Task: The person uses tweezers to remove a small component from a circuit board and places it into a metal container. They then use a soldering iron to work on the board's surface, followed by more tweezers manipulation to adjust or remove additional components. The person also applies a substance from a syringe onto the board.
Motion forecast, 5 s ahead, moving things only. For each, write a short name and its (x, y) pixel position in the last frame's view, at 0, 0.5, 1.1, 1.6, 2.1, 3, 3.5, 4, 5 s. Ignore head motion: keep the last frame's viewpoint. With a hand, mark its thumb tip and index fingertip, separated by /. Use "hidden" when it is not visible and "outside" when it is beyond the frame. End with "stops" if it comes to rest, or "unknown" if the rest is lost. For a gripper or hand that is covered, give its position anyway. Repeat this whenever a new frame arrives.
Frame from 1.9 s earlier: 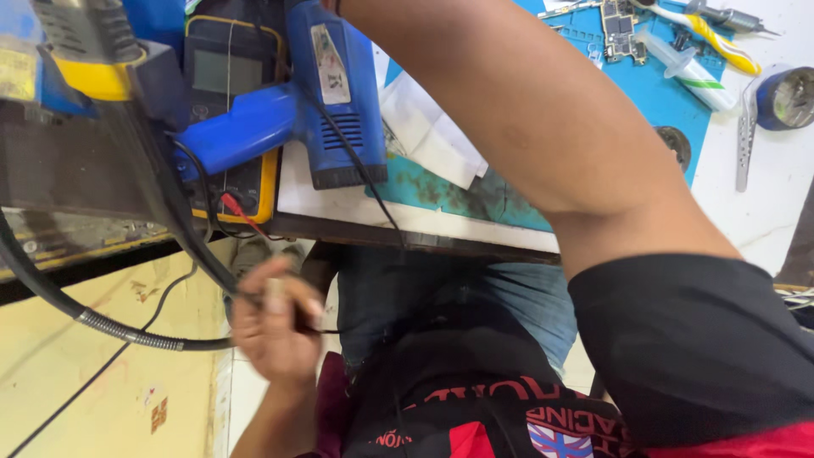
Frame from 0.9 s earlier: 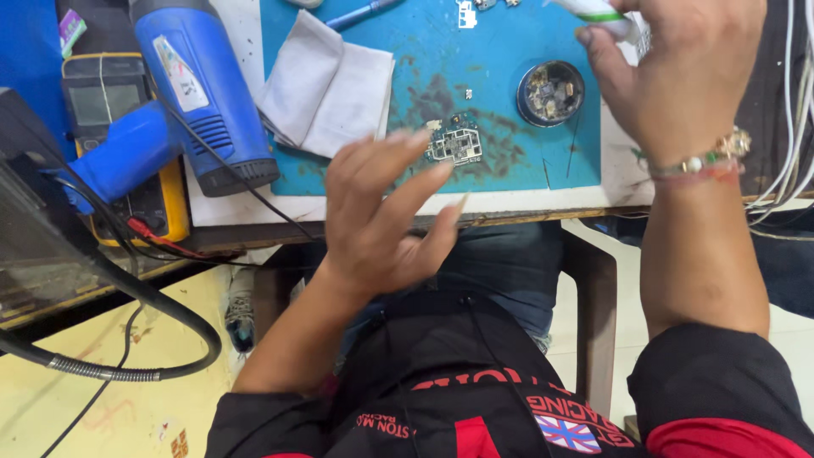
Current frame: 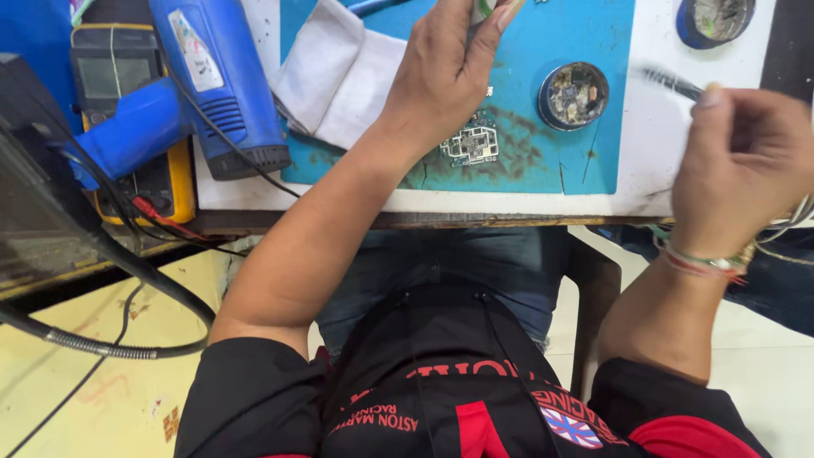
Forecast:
white syringe with green label: (485, 8) (482, 15) (536, 18) (545, 18) (550, 29) (473, 38) (429, 43) stops
curved metal tweezers: (680, 87) (750, 96) (675, 74) (692, 80) (700, 91) (594, 155) (561, 187) (549, 183) (543, 183)
small circuit board: (471, 142) (471, 142) (471, 142) (471, 142) (471, 142) (471, 142) (479, 151) (479, 170) (479, 168)
left hand: (506, 8)/outside (510, 17)/(503, 6) (533, 37)/outside (529, 40)/outside (509, 39)/outside unknown
right hand: (714, 113)/(717, 104) (724, 107)/(733, 80) (645, 70)/(670, 60) (662, 76)/(690, 70) (655, 101)/(677, 85) (576, 152)/(593, 140) (543, 177)/(556, 175) (530, 174)/(540, 172) (526, 175)/(535, 176)

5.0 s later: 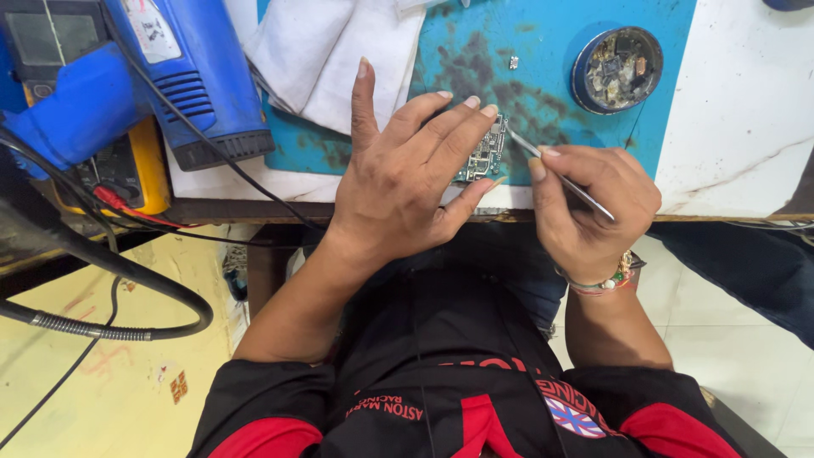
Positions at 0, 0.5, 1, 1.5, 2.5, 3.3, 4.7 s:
curved metal tweezers: (561, 177) (563, 182) (565, 193) (564, 187) (581, 170) (573, 170) (565, 181)
small circuit board: (485, 150) (483, 150) (484, 149) (486, 149) (490, 144) (487, 134) (487, 130)
left hand: (487, 183)/(489, 107) (487, 181)/(490, 106) (490, 180)/(490, 108) (492, 179)/(490, 110) (485, 177)/(494, 111) (479, 170)/(485, 124) (473, 166)/(487, 123)
right hand: (539, 159)/(550, 162) (538, 164)/(551, 168) (541, 169)/(553, 172) (541, 170)/(552, 172) (557, 160)/(571, 152) (549, 154)/(560, 157) (538, 166)/(552, 168)

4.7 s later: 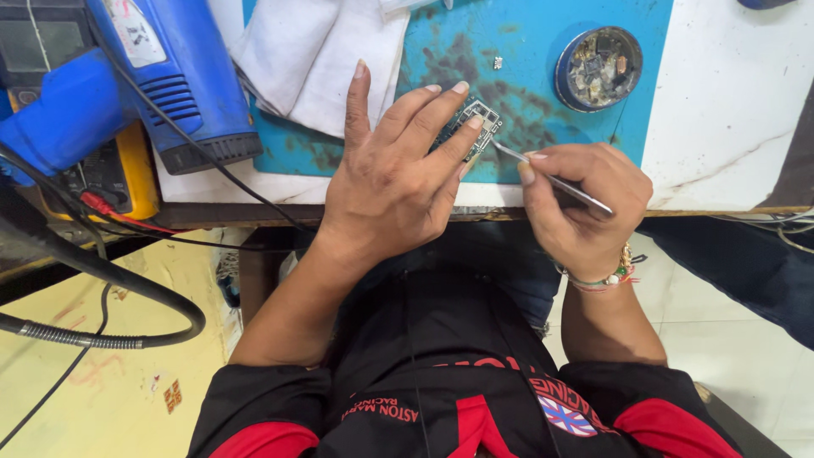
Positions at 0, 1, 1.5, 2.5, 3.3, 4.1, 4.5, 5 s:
curved metal tweezers: (553, 179) (560, 171) (573, 161) (554, 180) (544, 187) (563, 183) (699, 64) (670, 79)
right hand: (526, 165)/(540, 166) (537, 152)/(546, 156) (547, 151)/(561, 147) (538, 160)/(546, 159) (528, 170)/(537, 169) (549, 167)/(560, 161) (662, 118)/(680, 91) (649, 119)/(685, 96)

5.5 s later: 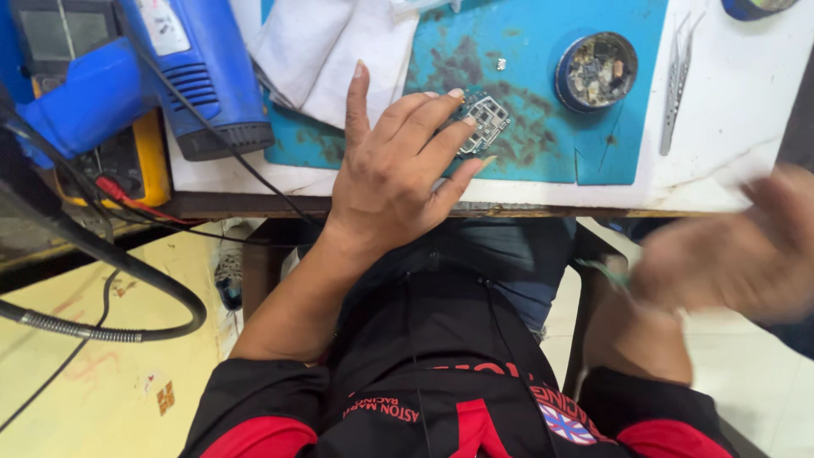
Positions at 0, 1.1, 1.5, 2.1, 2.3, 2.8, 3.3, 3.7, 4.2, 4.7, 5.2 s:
green soldering iron: hidden hidden hidden hidden (609, 186) (564, 218) (556, 217) (555, 213) (560, 211) (558, 213) (554, 216)
left hand: (470, 163)/(469, 120) (470, 167)/(462, 125) (472, 162)/(465, 122) (467, 171)/(464, 140) (465, 179)/(464, 153) stops
right hand: (705, 151)/(738, 130) outside outside (804, 89)/(812, 63) (615, 173)/(633, 158) (534, 188)/(552, 188) (529, 187)/(546, 189) stops

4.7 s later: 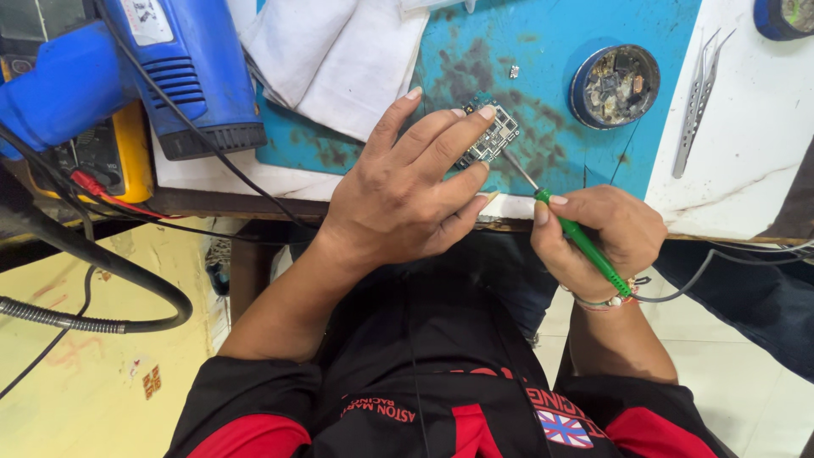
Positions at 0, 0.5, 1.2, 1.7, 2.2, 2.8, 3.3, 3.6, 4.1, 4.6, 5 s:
green soldering iron: (572, 230) (568, 233) (575, 226) (575, 227) (577, 223) (572, 228) (571, 224) (580, 217) (608, 214) (593, 213) (591, 213)
right hand: (542, 200)/(560, 202) (542, 200)/(560, 201) (546, 196)/(565, 197) (551, 195)/(568, 198) (550, 195)/(567, 198) (546, 194)/(563, 200) (545, 195)/(562, 198) (553, 188)/(571, 191) (578, 181)/(593, 182) (566, 180)/(580, 186) (562, 183)/(580, 185)

